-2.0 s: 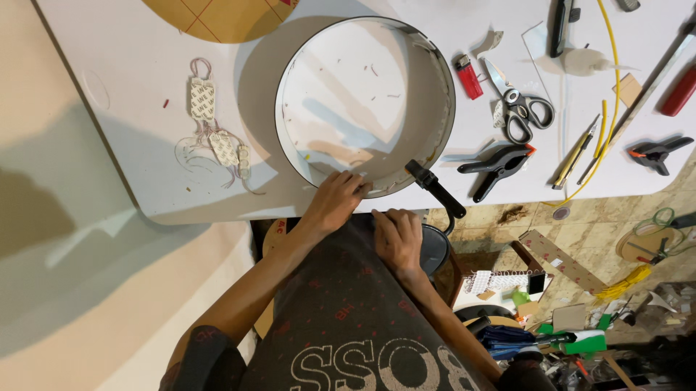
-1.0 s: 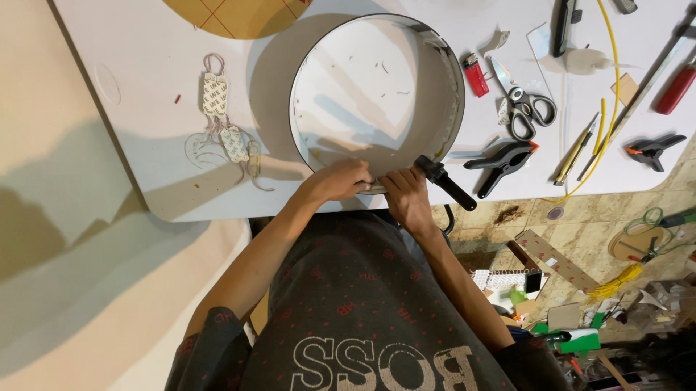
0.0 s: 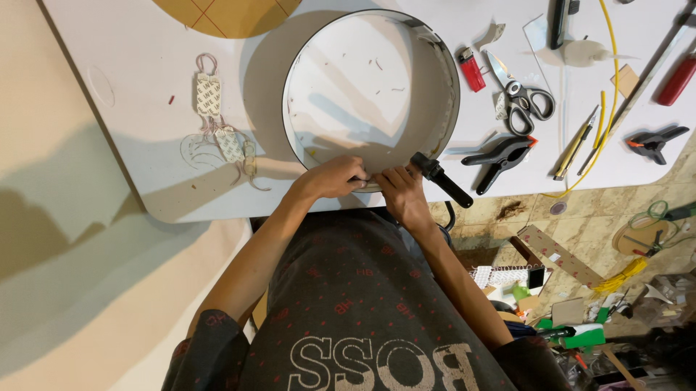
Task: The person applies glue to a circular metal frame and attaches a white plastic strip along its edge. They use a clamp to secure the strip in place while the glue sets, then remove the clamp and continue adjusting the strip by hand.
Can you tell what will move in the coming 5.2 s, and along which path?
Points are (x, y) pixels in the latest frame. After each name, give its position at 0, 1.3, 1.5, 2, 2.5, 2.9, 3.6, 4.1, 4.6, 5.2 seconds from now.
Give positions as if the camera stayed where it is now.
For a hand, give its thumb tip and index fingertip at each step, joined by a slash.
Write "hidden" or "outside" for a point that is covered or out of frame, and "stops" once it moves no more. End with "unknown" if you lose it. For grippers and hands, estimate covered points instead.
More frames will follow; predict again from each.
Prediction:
circular metal frame with white lining: (371, 100) (366, 100) (366, 110) (364, 102) (405, 100) (410, 104) (401, 98) (399, 115) (390, 133) (379, 135)
large black spring clamp: (442, 180) (442, 180) (442, 180) (442, 180) (442, 180) (367, 211) (593, 164) (562, 147) (562, 121) (558, 128)
left hand: (366, 183)/(357, 187) (370, 189)/(383, 180) (387, 202)/(387, 178) (336, 182)/(311, 164) (273, 168)/(266, 141) (336, 210)/(345, 185) (377, 168)/(335, 158) (349, 173)/(319, 154) (321, 170)/(300, 144) (315, 138)/(288, 118)
right hand: (378, 181)/(375, 178) (467, 205)/(464, 190) (486, 142)/(485, 129) (459, 64)/(439, 47) (451, 178)/(466, 165) (347, 229)/(365, 173) (669, 130)/(648, 117) (556, 116)/(580, 115) (548, 133)/(554, 121) (392, 155)/(381, 149)

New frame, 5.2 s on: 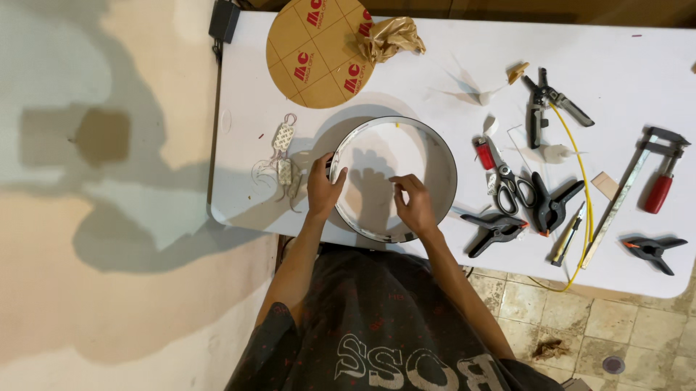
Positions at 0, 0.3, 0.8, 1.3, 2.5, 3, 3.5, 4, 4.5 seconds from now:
left hand: (345, 168)/(331, 152) (335, 159)/(333, 148) (335, 160)/(333, 154) (330, 166)/(332, 155) (336, 161)/(337, 153) (336, 162)/(336, 154) (339, 166)/(338, 154) (338, 163)/(340, 158) (332, 168)/(337, 158)
right hand: (398, 188)/(389, 180) (353, 172)/(345, 158) (347, 167)/(339, 154) (343, 166)/(339, 151) (342, 156)/(340, 158) (342, 160)/(342, 160) (344, 165)/(348, 156) (340, 156)/(345, 152) (340, 154)/(342, 150)

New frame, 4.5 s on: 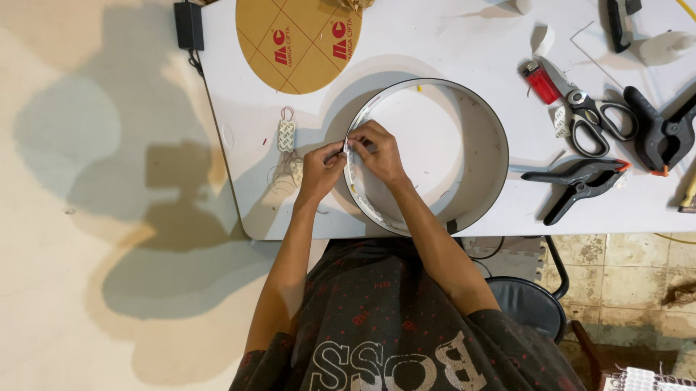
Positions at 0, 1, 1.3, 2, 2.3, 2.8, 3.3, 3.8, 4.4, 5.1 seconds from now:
left hand: (343, 158)/(347, 145) (350, 150)/(347, 144) stops
right hand: (346, 141)/(346, 137) (351, 140)/(348, 137) (348, 143)/(348, 141) (367, 146)/(351, 139) (367, 152)/(351, 141) (358, 151)/(349, 143) (360, 154)/(349, 139) (367, 158)/(348, 138) (355, 152)/(349, 138) (353, 154)/(345, 140)

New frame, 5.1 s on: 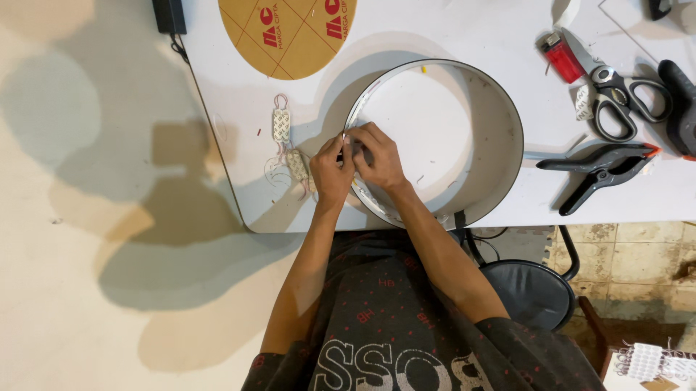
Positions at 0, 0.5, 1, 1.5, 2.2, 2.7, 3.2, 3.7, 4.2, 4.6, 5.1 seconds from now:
right hand: (353, 147)/(343, 133) (354, 148)/(344, 135) (353, 149)/(344, 132) (362, 128)/(361, 111) (352, 118)/(356, 111) (348, 105)/(347, 102) (350, 119)/(360, 110) (351, 115)/(358, 105) (352, 116)/(359, 107) (358, 117)/(363, 107) (359, 110)/(363, 99)

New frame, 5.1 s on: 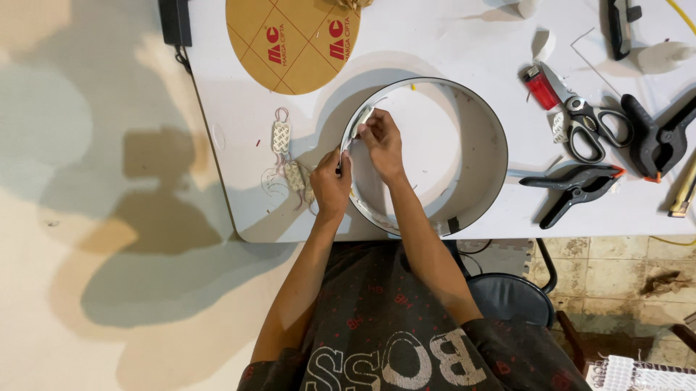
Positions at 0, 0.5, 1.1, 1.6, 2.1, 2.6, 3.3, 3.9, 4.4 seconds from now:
left hand: (345, 154)/(344, 144) (343, 149)/(345, 150) (343, 150)/(344, 156) (342, 142)/(345, 155) (340, 149)/(344, 148) (345, 151)/(328, 166) (346, 150)/(341, 166) (350, 145)/(346, 147) (349, 144)/(348, 145)

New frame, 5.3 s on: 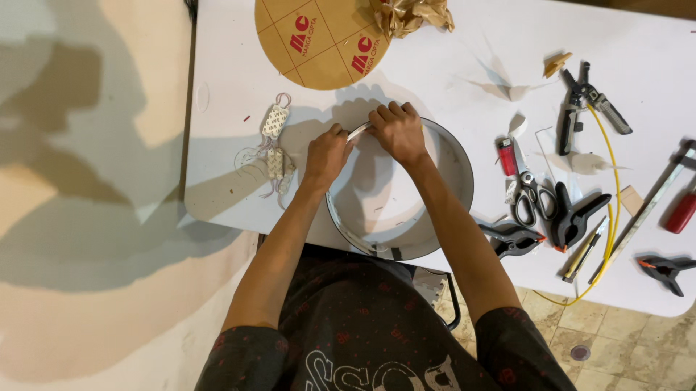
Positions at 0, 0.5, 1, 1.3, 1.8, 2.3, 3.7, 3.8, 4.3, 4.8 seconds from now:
right hand: (371, 128)/(375, 121) (409, 136)/(404, 129) (388, 169)/(386, 155) (358, 172)/(356, 147) (348, 164)/(348, 148) (347, 168)/(347, 151) (353, 171)/(350, 152) (352, 172)/(350, 151) stops

